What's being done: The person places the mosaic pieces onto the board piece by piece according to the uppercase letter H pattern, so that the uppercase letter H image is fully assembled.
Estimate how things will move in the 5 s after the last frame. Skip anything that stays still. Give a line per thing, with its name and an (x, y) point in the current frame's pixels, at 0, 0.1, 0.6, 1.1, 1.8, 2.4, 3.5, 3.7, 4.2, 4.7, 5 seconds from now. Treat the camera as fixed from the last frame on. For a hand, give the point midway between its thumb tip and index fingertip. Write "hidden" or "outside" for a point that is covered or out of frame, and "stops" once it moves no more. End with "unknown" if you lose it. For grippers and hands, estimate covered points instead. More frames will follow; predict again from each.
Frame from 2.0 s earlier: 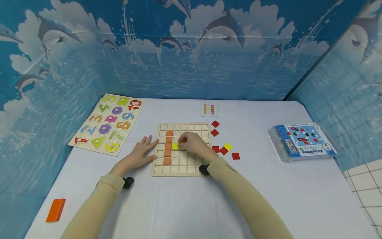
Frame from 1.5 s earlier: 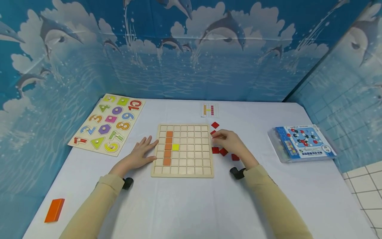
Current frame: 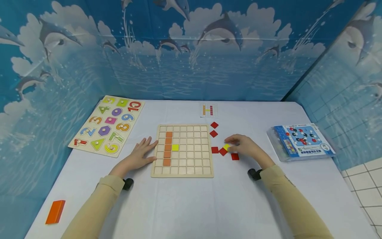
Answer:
yellow square tile: (227, 147) (227, 147) (227, 147) (230, 146) (201, 143) (183, 147) stops
right hand: (232, 145) (231, 146) (232, 147) (236, 146) (208, 143) (190, 145) (197, 144) (205, 143) (233, 145) (239, 148) (238, 150)

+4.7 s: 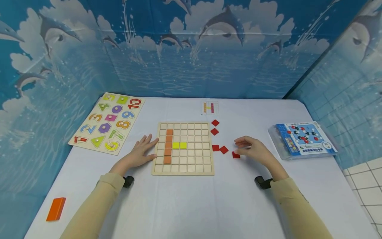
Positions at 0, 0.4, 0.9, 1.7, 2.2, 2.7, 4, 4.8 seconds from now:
red square tile: (236, 155) (236, 155) (235, 154) (232, 149) (204, 130) (192, 130) stops
right hand: (240, 146) (239, 148) (239, 154) (238, 148) (212, 129) (199, 128) (199, 128) (228, 139)

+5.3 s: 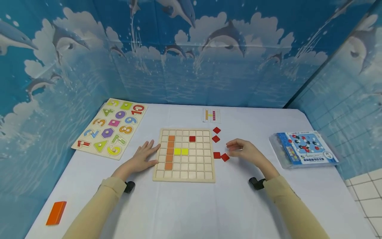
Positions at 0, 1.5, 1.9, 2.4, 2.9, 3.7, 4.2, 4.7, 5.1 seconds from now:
red square tile: (225, 157) (226, 157) (229, 159) (216, 145) (195, 141) (191, 145) stops
right hand: (233, 149) (230, 158) (234, 162) (225, 145) (203, 140) (199, 144) (210, 142) (224, 145) (225, 148)

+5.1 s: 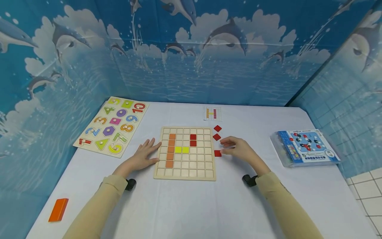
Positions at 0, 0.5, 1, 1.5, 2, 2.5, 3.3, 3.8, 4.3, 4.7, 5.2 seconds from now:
red square tile: (217, 153) (217, 153) (217, 153) (221, 154) (216, 149) (199, 145) (193, 150) stops
right hand: (226, 147) (225, 149) (223, 152) (227, 155) (223, 148) (207, 144) (200, 148) (201, 148) (219, 133) (224, 131) (222, 135)

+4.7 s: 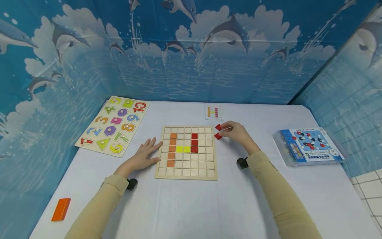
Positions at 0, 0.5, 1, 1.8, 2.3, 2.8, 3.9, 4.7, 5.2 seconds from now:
red square tile: (218, 136) (217, 135) (219, 136) (224, 138) (211, 141) (195, 152) (194, 157) stops
right hand: (226, 130) (223, 134) (224, 137) (231, 137) (219, 141) (203, 152) (201, 156) (226, 129) (229, 124)

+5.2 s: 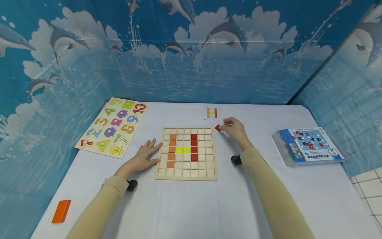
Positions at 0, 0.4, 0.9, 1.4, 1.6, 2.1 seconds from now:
red square tile: (218, 127) (218, 127) (218, 127) (221, 127) (221, 129) (206, 146)
right hand: (228, 124) (225, 126) (225, 129) (228, 129) (229, 129) (214, 145)

